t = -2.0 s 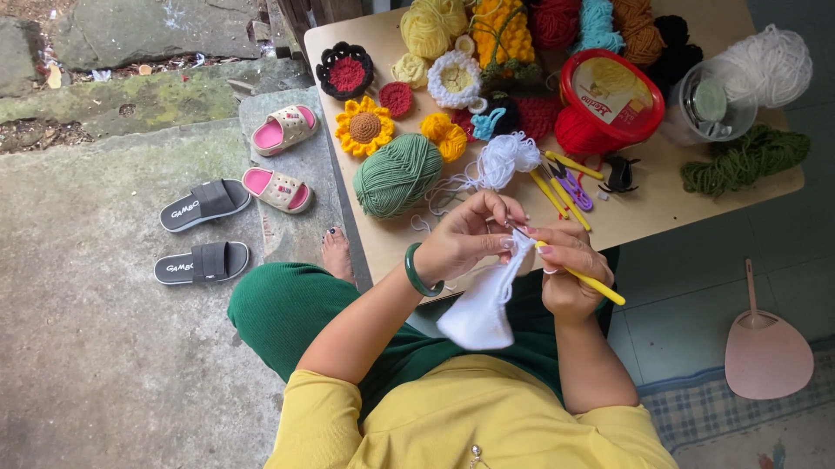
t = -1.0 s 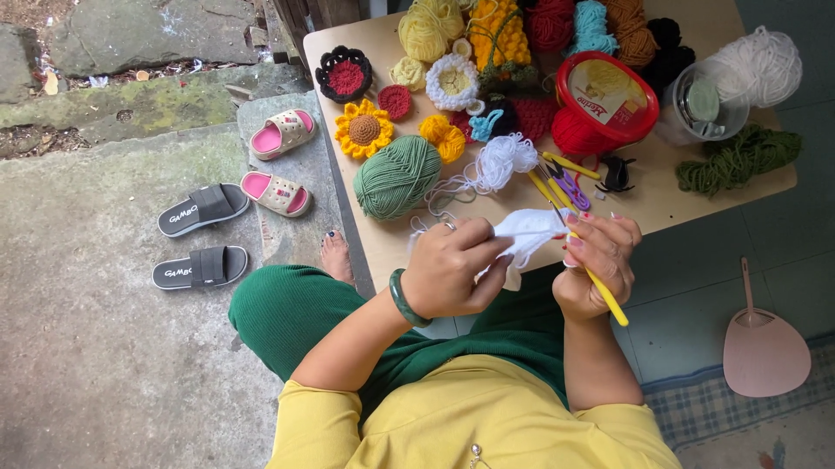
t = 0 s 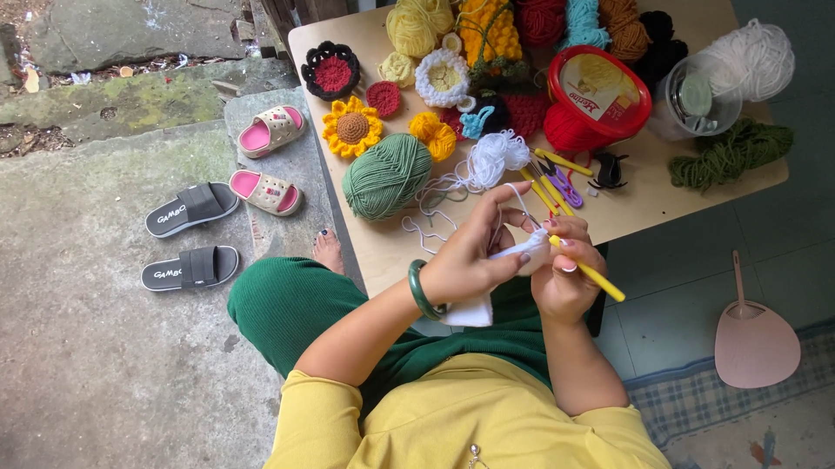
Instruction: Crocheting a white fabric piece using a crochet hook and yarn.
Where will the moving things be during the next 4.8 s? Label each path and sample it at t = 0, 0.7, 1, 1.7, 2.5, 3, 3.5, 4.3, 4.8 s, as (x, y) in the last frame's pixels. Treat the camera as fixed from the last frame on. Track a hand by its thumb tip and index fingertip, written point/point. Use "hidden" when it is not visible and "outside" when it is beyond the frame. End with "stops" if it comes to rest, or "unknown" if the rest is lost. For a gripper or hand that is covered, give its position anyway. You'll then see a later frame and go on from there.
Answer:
yellow-handled crochet hook: (579, 266) (559, 283) (553, 294) (597, 287) (619, 287) (618, 291) (570, 293) (549, 216) (557, 228)
white crocheted fabric piece: (496, 284) (470, 302) (476, 306) (502, 295) (495, 309) (495, 309) (467, 313) (460, 279) (477, 299)
left hand: (524, 259)/(525, 183) (506, 267)/(525, 191) (521, 275)/(532, 191) (509, 288)/(534, 208) (504, 299)/(545, 232) (501, 296)/(543, 232) (501, 285)/(530, 218) (493, 224)/(529, 187) (493, 235)/(520, 202)
right hand: (564, 263)/(559, 250) (528, 272)/(524, 264) (533, 273)/(525, 280) (574, 295)/(565, 291) (608, 300)/(584, 293) (598, 306)/(577, 295) (537, 298)/(528, 282) (556, 218)/(539, 217) (552, 233)/(536, 233)

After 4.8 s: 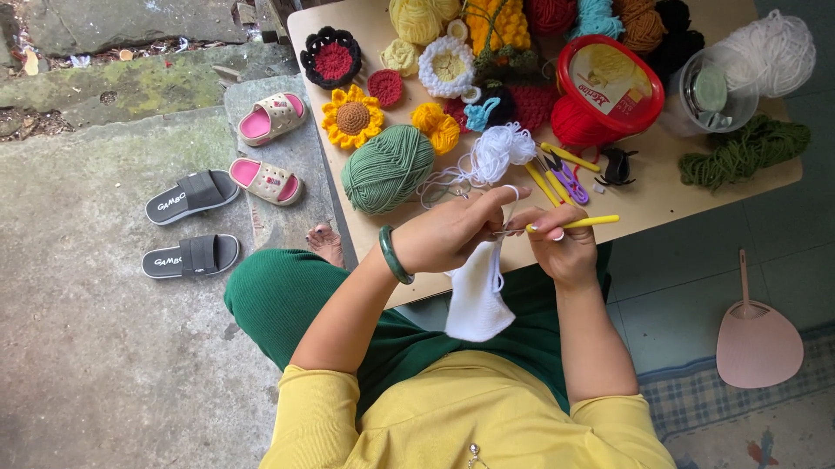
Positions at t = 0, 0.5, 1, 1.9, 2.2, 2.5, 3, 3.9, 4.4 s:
yellow-handled crochet hook: (561, 225) (558, 214) (563, 229) (572, 289) (561, 309) (578, 304) (594, 274) (560, 223) (555, 212)
white crocheted fabric piece: (478, 297) (455, 282) (453, 266) (452, 300) (458, 306) (466, 312) (491, 287) (486, 262) (475, 254)
left hand: (495, 232)/(525, 198) (493, 228)/(522, 189) (489, 236)/(521, 187) (496, 249)/(514, 203) (500, 249)/(519, 197) (506, 252)/(526, 200) (507, 256)/(529, 208) (503, 228)/(517, 183) (493, 202)/(512, 171)
right hand: (556, 231)/(540, 230) (557, 216)/(540, 214) (556, 236)/(537, 233) (537, 294)/(527, 279) (523, 306)/(522, 289) (548, 303)/(541, 285) (589, 281)/(569, 274) (577, 223)/(561, 224) (559, 211)/(545, 211)

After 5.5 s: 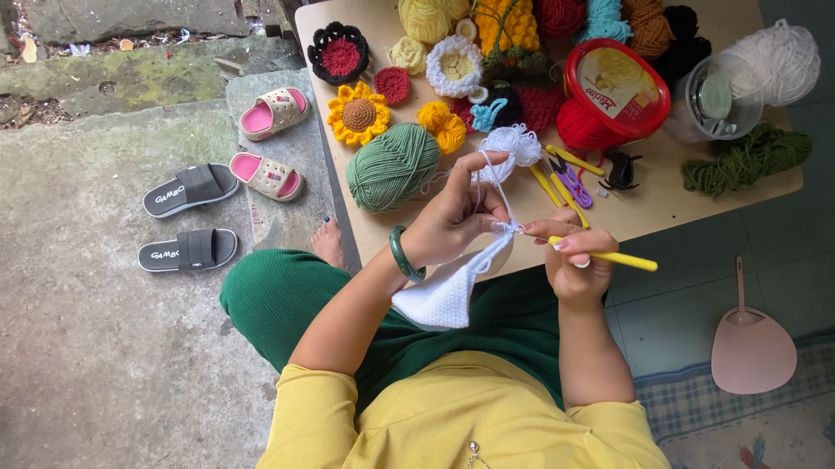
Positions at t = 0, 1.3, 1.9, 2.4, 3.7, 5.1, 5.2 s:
yellow-handled crochet hook: (591, 250) (591, 243) (569, 223) (566, 229) (558, 238) (560, 208) (562, 209)
white crocheted fabric piece: (446, 289) (461, 266) (473, 278) (473, 276) (484, 260) (522, 287) (521, 287)
left hand: (503, 222)/(502, 156) (506, 220)/(512, 157) (503, 216)/(513, 148) (503, 215)/(512, 147) (518, 195)/(521, 128) (500, 221)/(508, 209) (504, 224)/(509, 212)
right hand: (583, 259)/(565, 253) (593, 246)/(573, 244) (575, 227)/(554, 231) (563, 237)/(544, 239) (546, 250)/(528, 242) (568, 212)/(552, 212) (570, 214)/(552, 214)

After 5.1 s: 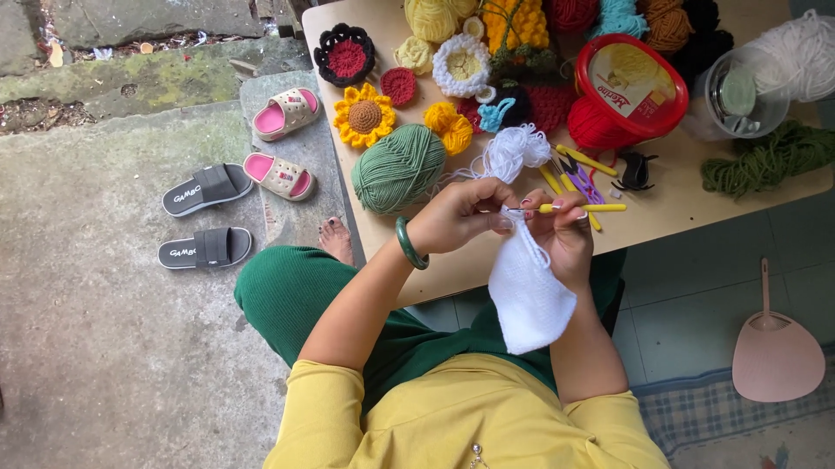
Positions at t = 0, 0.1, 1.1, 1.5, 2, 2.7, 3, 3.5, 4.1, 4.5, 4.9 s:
yellow-handled crochet hook: (569, 208) (571, 209) (583, 238) (591, 239) (595, 253) (587, 279) (571, 295) (575, 301) (571, 305) stops
white crocheted fabric piece: (528, 289) (528, 289) (472, 282) (486, 293) (493, 304) (499, 308) (498, 313) (506, 315) (515, 305) (515, 305) (523, 314)
left hand: (507, 221)/(515, 209) (511, 224)/(516, 211) (514, 221)/(517, 217) (513, 220)/(515, 219) (510, 222)/(517, 225) (517, 223)/(516, 226) (521, 228)/(520, 230) (527, 230)/(524, 233) (526, 227)/(531, 232) (529, 234)/(534, 239) (540, 243)/(537, 243)
right hand: (578, 212)/(561, 212) (579, 215)/(561, 214) (584, 240)/(563, 239) (595, 245)/(573, 241) (594, 266)/(570, 255) (566, 291)/(554, 271) (545, 301)/(544, 284) (547, 307)/(545, 287) (547, 314)/(544, 289) stops

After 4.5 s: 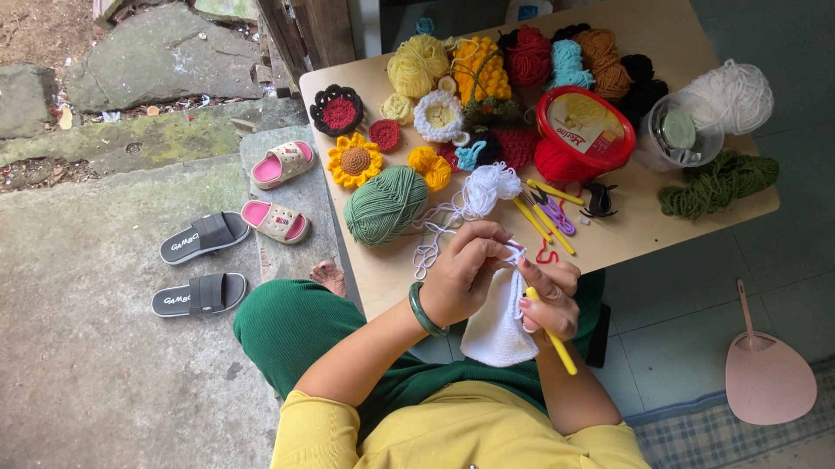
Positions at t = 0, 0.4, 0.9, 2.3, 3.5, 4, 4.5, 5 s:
yellow-handled crochet hook: (545, 323) (549, 323) (568, 278) (546, 262) (543, 314) (552, 313) (553, 317) (566, 310)
white crocheted fabric piece: (498, 320) (505, 327) (510, 325) (491, 289) (494, 302) (474, 342) (517, 362) (462, 359)
left hand: (506, 254)/(510, 258) (515, 261)/(513, 261) (507, 259)/(496, 259) (483, 257)/(488, 239) (504, 265)/(525, 253) (501, 269)/(519, 261) (527, 273)/(526, 236) (513, 275)/(513, 218)
right hand: (526, 330)/(523, 308) (528, 332)/(526, 312) (561, 286)/(548, 276) (535, 268)/(527, 268) (514, 292)/(511, 285) (526, 308)/(515, 303) (536, 303)/(535, 297) (545, 310)/(539, 310)

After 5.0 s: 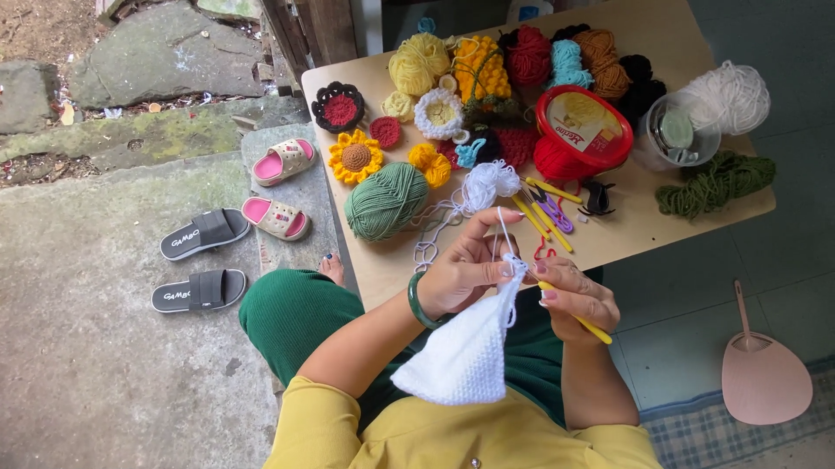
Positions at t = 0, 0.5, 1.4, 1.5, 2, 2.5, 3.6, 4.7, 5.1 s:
yellow-handled crochet hook: (568, 305) (577, 314) (586, 319) (587, 321) (592, 332) (595, 332) (593, 301) (558, 328) (576, 334)
white crocheted fabric piece: (463, 352) (456, 346) (474, 355) (463, 353) (455, 357) (457, 361) (492, 325) (526, 301) (501, 334)
left hand: (515, 269)/(515, 212) (505, 268)/(512, 212) (508, 269)/(525, 227) (509, 270)/(528, 231) (510, 278)/(536, 250) (510, 282)/(537, 254) (519, 304)/(539, 236) (534, 299)/(522, 213) (521, 300)/(521, 211)
right hand: (546, 305)/(540, 304) (552, 312)/(541, 310) (559, 313)/(550, 314) (559, 315)/(549, 316) (564, 327)/(553, 332) (568, 331)/(558, 331) (576, 309)/(565, 306) (536, 327)/(537, 324) (548, 336)/(548, 323)

